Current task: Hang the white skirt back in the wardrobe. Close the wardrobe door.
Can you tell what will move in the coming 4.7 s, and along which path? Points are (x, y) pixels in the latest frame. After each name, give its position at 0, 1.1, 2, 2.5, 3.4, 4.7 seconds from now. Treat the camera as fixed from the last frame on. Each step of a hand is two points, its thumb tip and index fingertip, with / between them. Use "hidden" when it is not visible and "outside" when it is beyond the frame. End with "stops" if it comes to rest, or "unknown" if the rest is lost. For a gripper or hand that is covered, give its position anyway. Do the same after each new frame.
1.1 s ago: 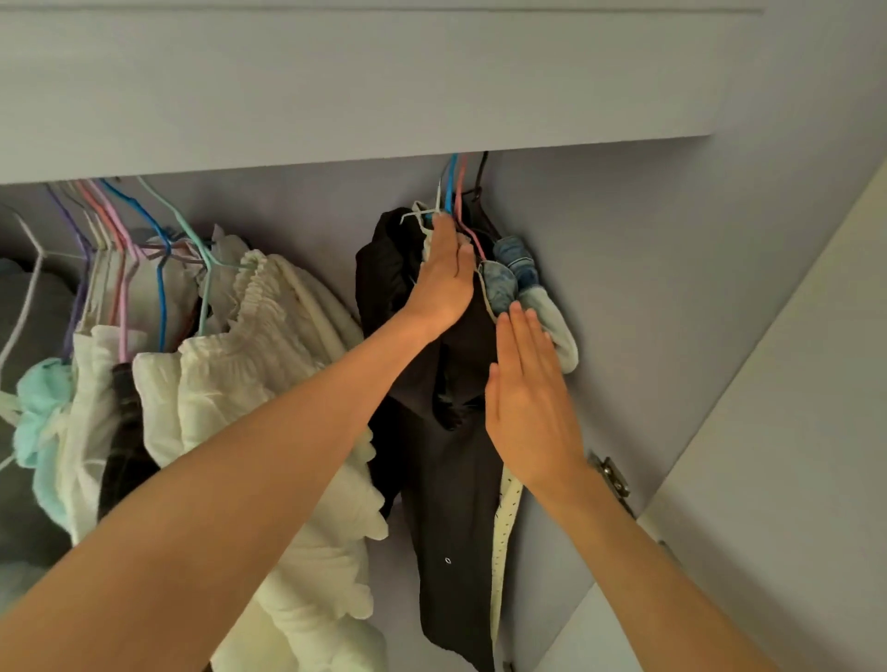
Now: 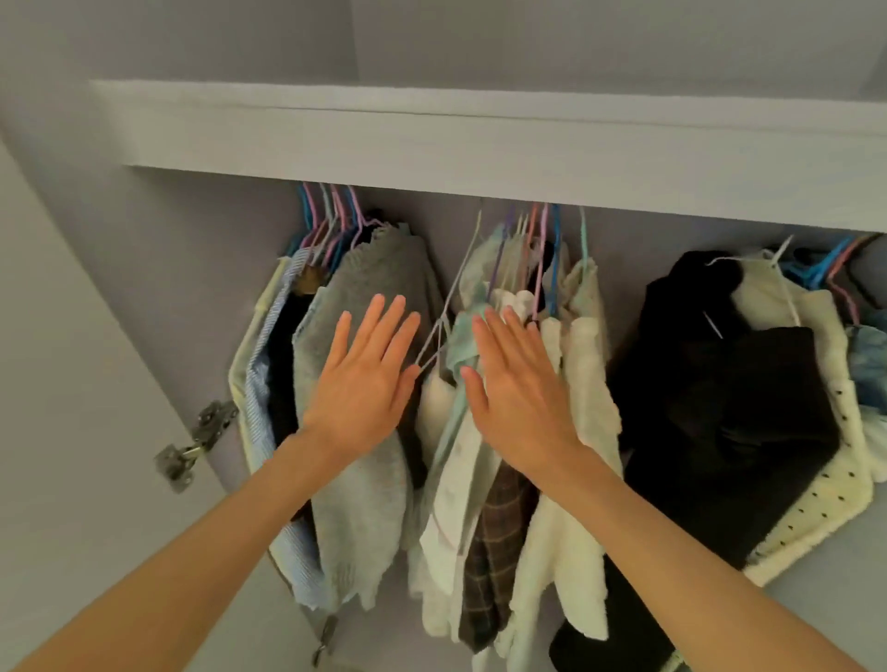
wardrobe door with long black handle: (83, 443) (83, 443) (83, 443) (83, 443) outside (269, 137)
left hand: (413, 365)/(409, 322) (293, 348)/(298, 312) (218, 653)/(243, 534) unknown
right hand: (466, 364)/(477, 328) (323, 252)/(345, 232) (342, 623)/(371, 484) unknown

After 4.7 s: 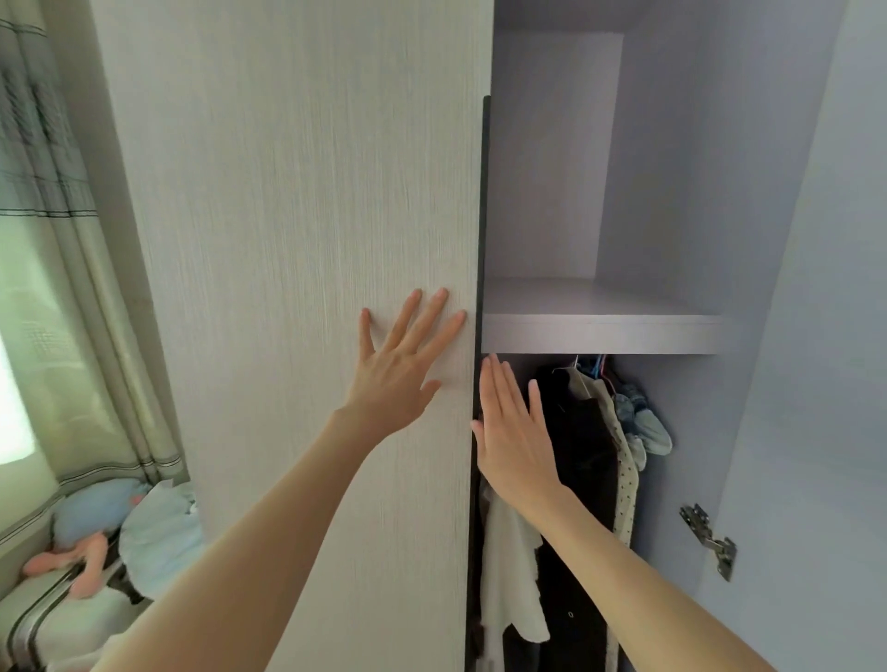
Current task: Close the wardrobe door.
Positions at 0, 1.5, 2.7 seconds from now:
wardrobe door with long black handle: (319, 333) (588, 565) (588, 565)
plain light wardrobe door: (818, 402) outside (691, 328)
left hand: (441, 378)/(457, 305) outside (579, 381)/(570, 294)
right hand: (472, 428)/(491, 363) outside (585, 506)/(593, 406)

